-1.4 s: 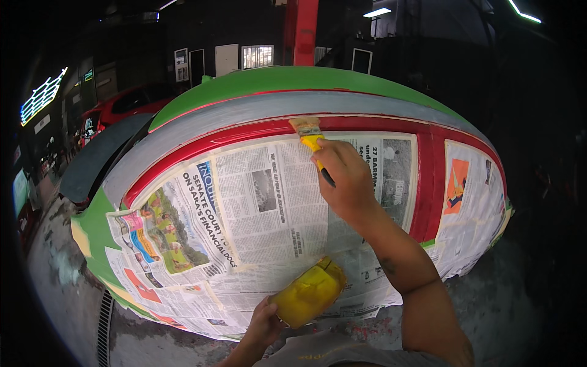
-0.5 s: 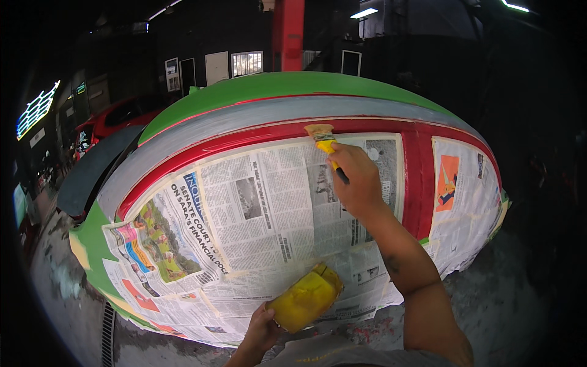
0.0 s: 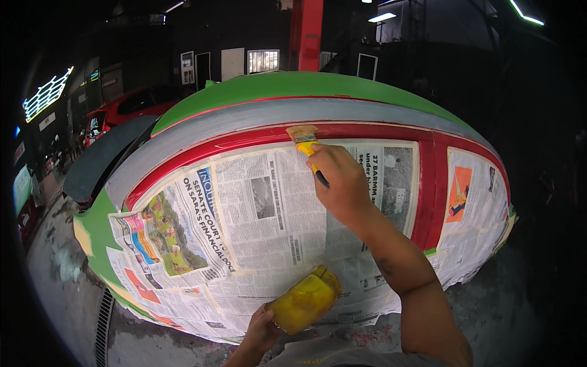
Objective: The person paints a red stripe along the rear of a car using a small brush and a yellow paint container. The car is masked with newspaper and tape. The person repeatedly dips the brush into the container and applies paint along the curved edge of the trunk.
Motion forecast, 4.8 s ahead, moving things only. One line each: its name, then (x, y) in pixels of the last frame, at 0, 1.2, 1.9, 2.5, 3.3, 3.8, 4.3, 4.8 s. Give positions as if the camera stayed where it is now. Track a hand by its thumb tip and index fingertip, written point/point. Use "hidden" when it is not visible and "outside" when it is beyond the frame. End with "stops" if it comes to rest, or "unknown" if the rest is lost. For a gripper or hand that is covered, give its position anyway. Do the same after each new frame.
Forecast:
yellow-handled paintbrush: (308, 150) (368, 157) (353, 143) (344, 139) (391, 141) (463, 158) (423, 247) (401, 193)
yellow plastic container: (304, 301) (314, 297) (315, 298) (309, 298) (332, 296) (344, 295) (355, 291) (338, 296)
left hand: (270, 311)/(284, 301) (279, 307)/(293, 294) (282, 309)/(295, 297) (277, 309)/(290, 297) (303, 306)/(313, 292) (318, 308)/(325, 294) (336, 310)/(333, 295) (316, 317)/(317, 300)
right hand: (316, 166)/(314, 160) (371, 170)/(374, 163) (353, 159)/(355, 153) (349, 158)/(351, 150) (393, 152)/(400, 145) (466, 169)/(471, 166) (429, 257)/(434, 246) (398, 208)/(407, 199)

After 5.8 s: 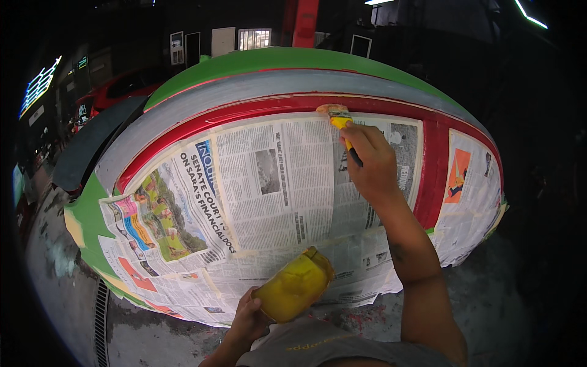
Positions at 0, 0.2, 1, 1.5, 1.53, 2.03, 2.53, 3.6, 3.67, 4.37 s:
yellow-handled paintbrush: (342, 128) (377, 145) (337, 261) (351, 236) (351, 235) (389, 123) (361, 90) (417, 100) (417, 101) (428, 115)
yellow plastic container: (293, 286) (290, 285) (296, 282) (293, 276) (294, 275) (292, 285) (287, 288) (298, 287) (298, 287) (310, 286)
left hand: (256, 299)/(271, 289) (253, 297)/(266, 287) (266, 293)/(268, 282) (259, 288)/(268, 279) (258, 288)/(268, 279) (256, 297)/(268, 286) (251, 300)/(263, 291) (265, 299)/(280, 283) (266, 299)/(279, 283) (281, 301)/(288, 283)
right hand: (348, 142)/(349, 131) (377, 162)/(383, 151) (346, 264)/(347, 256) (374, 237)/(368, 234) (376, 235)/(370, 231) (394, 129)/(396, 120) (362, 90)/(365, 87) (414, 97)/(417, 97) (418, 100)/(420, 100) (429, 118)/(434, 113)

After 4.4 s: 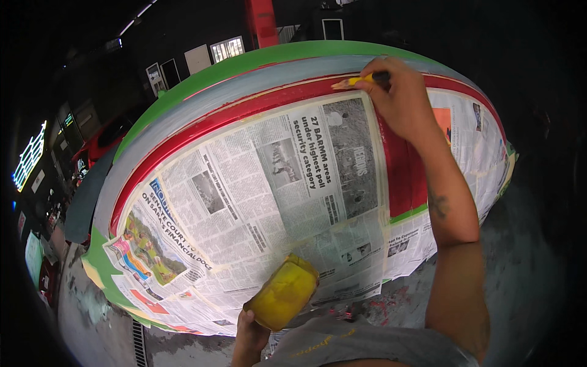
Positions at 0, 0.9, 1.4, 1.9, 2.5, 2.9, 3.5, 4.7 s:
yellow-handled paintbrush: (359, 82) (372, 89) (360, 88) (256, 111) (247, 293) (260, 299) (294, 297) (202, 148)
yellow plastic container: (283, 293) (284, 291) (288, 287) (278, 292) (242, 295) (248, 308) (247, 311) (219, 302)
left hand: (250, 311)/(266, 291) (250, 308)/(269, 288) (254, 304)/(272, 283) (244, 309)/(262, 295) (214, 311)/(226, 300) (225, 316)/(231, 307) (213, 321)/(231, 308) (186, 304)/(206, 294)
right hand: (361, 85)/(366, 76) (376, 90)/(378, 81) (361, 97)/(364, 85) (259, 113)/(261, 101) (254, 303)/(252, 287) (259, 299)/(264, 293) (315, 297)/(305, 294) (207, 155)/(205, 144)

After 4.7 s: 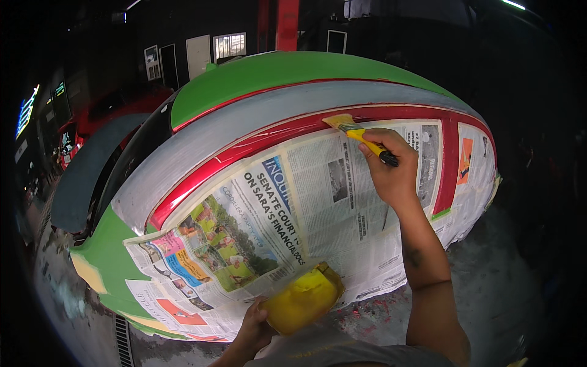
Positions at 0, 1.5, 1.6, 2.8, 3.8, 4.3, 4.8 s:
yellow-handled paintbrush: (359, 137) (354, 137) (351, 134) (386, 127) (356, 282) (372, 224) (309, 157)
yellow plastic container: (303, 300) (304, 298) (304, 297) (302, 297) (310, 299) (305, 295) (287, 301)
left hand: (264, 310)/(276, 295) (269, 310)/(285, 293) (269, 311)/(285, 294) (269, 313)/(283, 295) (278, 303)/(284, 294) (266, 304)/(281, 291) (249, 308)/(267, 297)
right hand: (363, 144)/(367, 134) (361, 138)/(363, 126) (358, 139)/(359, 127) (389, 133)/(393, 125) (368, 277)/(366, 274) (390, 237)/(389, 228) (317, 167)/(316, 156)

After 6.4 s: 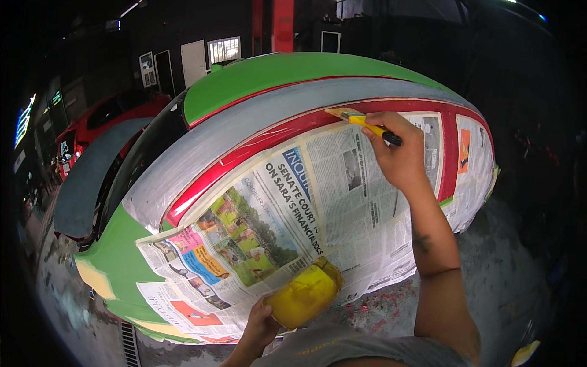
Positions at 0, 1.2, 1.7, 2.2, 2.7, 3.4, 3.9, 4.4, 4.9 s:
yellow-handled paintbrush: (361, 122) (326, 125) (295, 146) (306, 140) (291, 154) (309, 150) (328, 149) (323, 141) (364, 247)
yellow plastic container: (304, 295) (299, 296) (295, 299) (294, 300) (294, 298) (291, 298) (293, 296) (291, 297) (306, 295)
left hand: (267, 306)/(282, 291) (264, 310)/(280, 295) (261, 314)/(273, 305) (261, 315)/(271, 306) (261, 314)/(272, 304) (256, 314)/(270, 299) (258, 312)/(275, 293) (258, 314)/(274, 293) (274, 308)/(289, 289)
right hand: (366, 133)/(370, 123) (331, 136)/(332, 124) (304, 154)/(300, 143) (317, 150)/(316, 140) (305, 158)/(302, 149) (320, 162)/(320, 154) (336, 172)/(331, 160) (334, 160)/(330, 149) (375, 260)/(374, 246)

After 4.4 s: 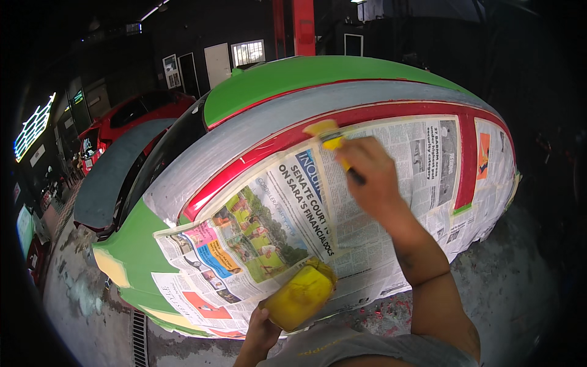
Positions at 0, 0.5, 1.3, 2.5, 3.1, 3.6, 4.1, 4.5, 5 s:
yellow-handled paintbrush: (333, 144) (369, 250) (445, 285) (430, 227) (350, 145) (335, 141) (345, 130) (336, 155) (369, 122)
yellow plastic container: (299, 295) (314, 294) (383, 282) (382, 283) (337, 296) (329, 294) stops
left hand: (264, 309)/(284, 291) (280, 305)/(298, 288) (361, 289)/(358, 281) (357, 297)/(360, 289) (300, 308)/(308, 299) (289, 303)/(302, 291) (290, 304)/(303, 288) (288, 306)/(299, 288) (293, 303)/(308, 292)
right hand: (344, 162)/(339, 151) (380, 263)/(379, 250) (444, 294)/(449, 283) (450, 237)/(447, 234) (356, 157)/(357, 149) (346, 152)/(346, 140) (353, 139)/(352, 127) (345, 166)/(344, 158) (374, 130)/(379, 122)

